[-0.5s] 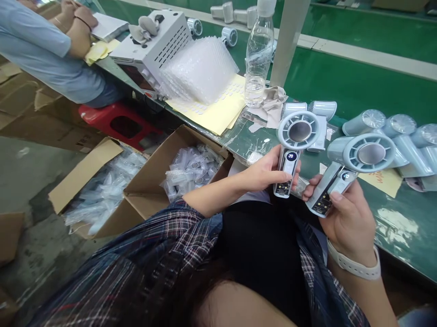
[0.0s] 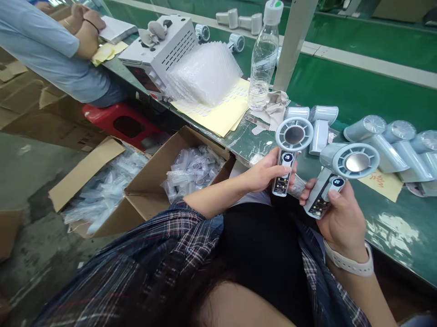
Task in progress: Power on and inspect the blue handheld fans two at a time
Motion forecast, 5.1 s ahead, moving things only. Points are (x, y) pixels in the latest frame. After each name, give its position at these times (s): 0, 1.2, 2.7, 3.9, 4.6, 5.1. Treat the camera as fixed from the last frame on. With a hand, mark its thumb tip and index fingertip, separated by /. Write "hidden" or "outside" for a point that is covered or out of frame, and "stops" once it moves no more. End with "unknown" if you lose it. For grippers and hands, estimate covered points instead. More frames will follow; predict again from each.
light blue handheld fan: (290, 151) (290, 150) (291, 153) (283, 159) (282, 169) (283, 168)
light blue handheld fan: (339, 174) (333, 172) (329, 175) (320, 176) (307, 166) (309, 158)
left hand: (299, 168)/(292, 158) (302, 172)/(286, 152) (289, 154)/(282, 154) (276, 154)/(285, 162) (261, 159)/(293, 181) (263, 157)/(294, 183)
right hand: (329, 185)/(324, 178) (340, 186)/(320, 177) (348, 180)/(314, 183) (338, 178)/(304, 185) (305, 185)/(305, 165) (295, 187)/(306, 162)

